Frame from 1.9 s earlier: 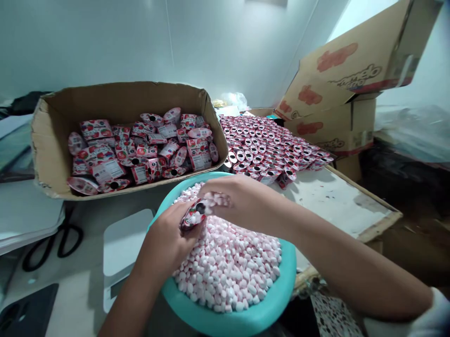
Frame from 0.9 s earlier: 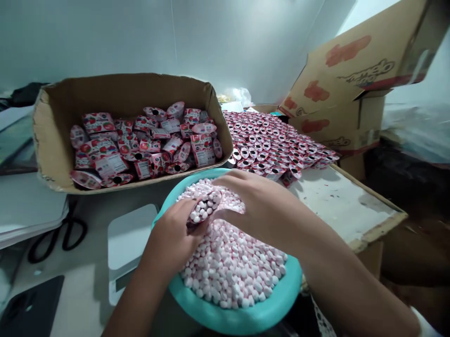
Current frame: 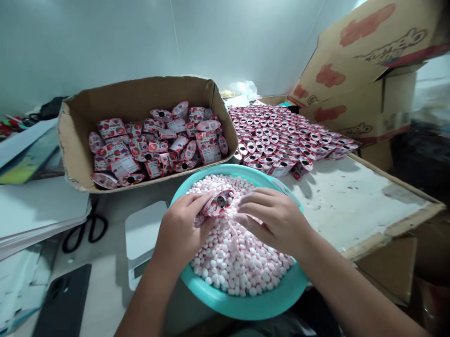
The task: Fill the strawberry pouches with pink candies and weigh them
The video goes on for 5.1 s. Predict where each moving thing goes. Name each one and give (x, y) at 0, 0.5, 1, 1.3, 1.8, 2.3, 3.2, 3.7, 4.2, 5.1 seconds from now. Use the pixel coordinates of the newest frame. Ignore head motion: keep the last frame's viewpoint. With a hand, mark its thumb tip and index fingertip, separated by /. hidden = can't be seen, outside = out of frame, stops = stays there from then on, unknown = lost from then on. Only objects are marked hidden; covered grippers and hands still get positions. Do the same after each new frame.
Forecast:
strawberry-print candy pouch: (217, 204) (219, 207) (133, 207) (141, 223) stops
strawberry-print candy pouch: hidden hidden hidden hidden (169, 158) (204, 194) (213, 211) (208, 208) (208, 203) (211, 207)
left hand: (213, 214)/(215, 194) (213, 212)/(215, 196) (147, 215)/(134, 202) (135, 213)/(116, 194) (172, 166)/(166, 153) (210, 201)/(199, 173) (216, 216)/(216, 194) (215, 213)/(214, 195) (211, 212)/(211, 192) (216, 214)/(212, 196)
right hand: (234, 218)/(231, 215) (237, 206)/(235, 208) (241, 206)/(237, 211) (235, 221)/(228, 212) (252, 255)/(237, 224) (256, 268)/(221, 213) (234, 207)/(227, 203) (222, 213)/(213, 194) (250, 262)/(233, 206) (225, 215)/(218, 197)

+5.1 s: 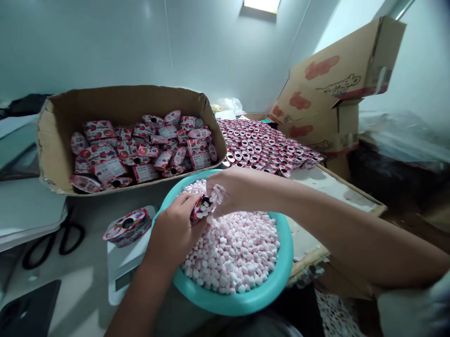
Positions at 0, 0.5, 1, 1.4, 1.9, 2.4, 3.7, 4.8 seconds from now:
strawberry-print candy pouch: (129, 227) (129, 227) (129, 227) (129, 227) (129, 227) (129, 227) (129, 227) (127, 216)
strawberry-print candy pouch: (202, 208) (198, 205) (200, 205) (204, 211) (202, 208) (204, 210) (208, 204) (229, 203)
left hand: (208, 214)/(204, 198) (205, 209)/(200, 196) (204, 211)/(201, 198) (209, 216)/(207, 199) (207, 214)/(202, 201) (206, 214)/(205, 195) (212, 216)/(208, 194) (131, 223)/(130, 205)
right hand: (216, 214)/(210, 197) (250, 261)/(222, 203) (245, 244)/(244, 234) (222, 209)/(220, 203) (225, 217)/(223, 212) (221, 223)/(213, 220) (226, 215)/(220, 192) (228, 208)/(230, 193)

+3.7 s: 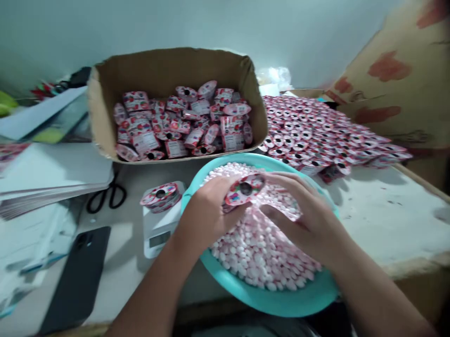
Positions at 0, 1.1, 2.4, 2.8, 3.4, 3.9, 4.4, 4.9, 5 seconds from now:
strawberry-print candy pouch: (161, 197) (159, 188) (159, 197) (159, 197) (159, 197) (159, 197) (177, 187) (181, 189) (181, 190)
strawberry-print candy pouch: (244, 190) (267, 193) stops
left hand: (247, 204)/(245, 179) (163, 195)/(162, 177) (160, 210)/(149, 179) (158, 209)/(143, 174) (160, 210)/(146, 178) (158, 206)/(156, 191) (176, 203)/(182, 185) (176, 204)/(186, 195) (176, 206)/(187, 196)
right hand: (264, 206)/(261, 178) (266, 197)/(269, 182) (269, 204)/(273, 186) stops

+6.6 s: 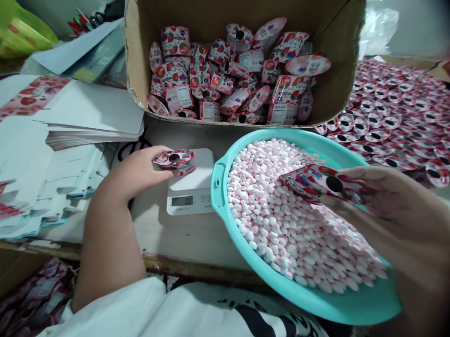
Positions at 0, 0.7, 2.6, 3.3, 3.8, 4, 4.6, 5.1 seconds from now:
strawberry-print candy pouch: (175, 161) (181, 160) (193, 158) (216, 143) (218, 152) (214, 146) (224, 153) (223, 154)
left hand: (177, 171)/(176, 158) (180, 171)/(182, 153) (182, 170)/(184, 159) (204, 159)/(204, 137) (202, 162)/(212, 146) (197, 161)/(211, 145) (205, 163)/(219, 155) (205, 164)/(220, 157)
right hand: (322, 204)/(341, 174) (322, 205)/(339, 174) (327, 198)/(336, 175) (329, 198)/(333, 175) (327, 197)/(330, 174) (327, 196)/(331, 174) (325, 199)/(331, 177) (325, 199)/(330, 176)

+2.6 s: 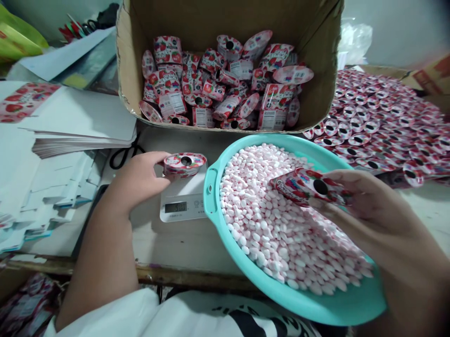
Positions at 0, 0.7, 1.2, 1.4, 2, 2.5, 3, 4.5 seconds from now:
strawberry-print candy pouch: (185, 164) (206, 149) (209, 159) (204, 153) (213, 159) (213, 160) (187, 148) (179, 166)
left hand: (175, 176)/(177, 165) (196, 165)/(195, 143) (194, 168)/(203, 152) (189, 167)/(202, 152) (196, 170)/(210, 161) (196, 170)/(211, 163) (179, 161)/(179, 146) (173, 170)/(175, 162)

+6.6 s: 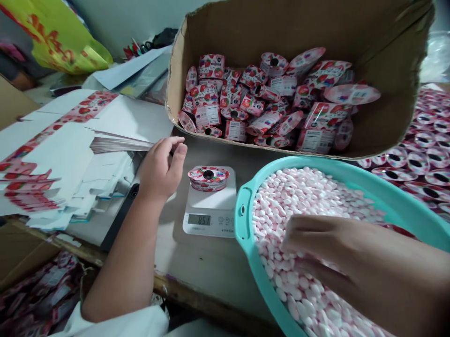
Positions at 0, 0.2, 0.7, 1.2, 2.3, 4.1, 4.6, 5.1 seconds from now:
strawberry-print candy pouch: (208, 178) (208, 178) (208, 178) (208, 178) (208, 178) outside outside outside
strawberry-print candy pouch: (401, 231) (401, 231) (401, 231) (401, 231) hidden hidden hidden (331, 211)
right hand: (294, 241)/(297, 266) (298, 228)/(287, 247) (288, 205)/(280, 213) (228, 170)/(226, 173) (214, 170)/(196, 173) unknown

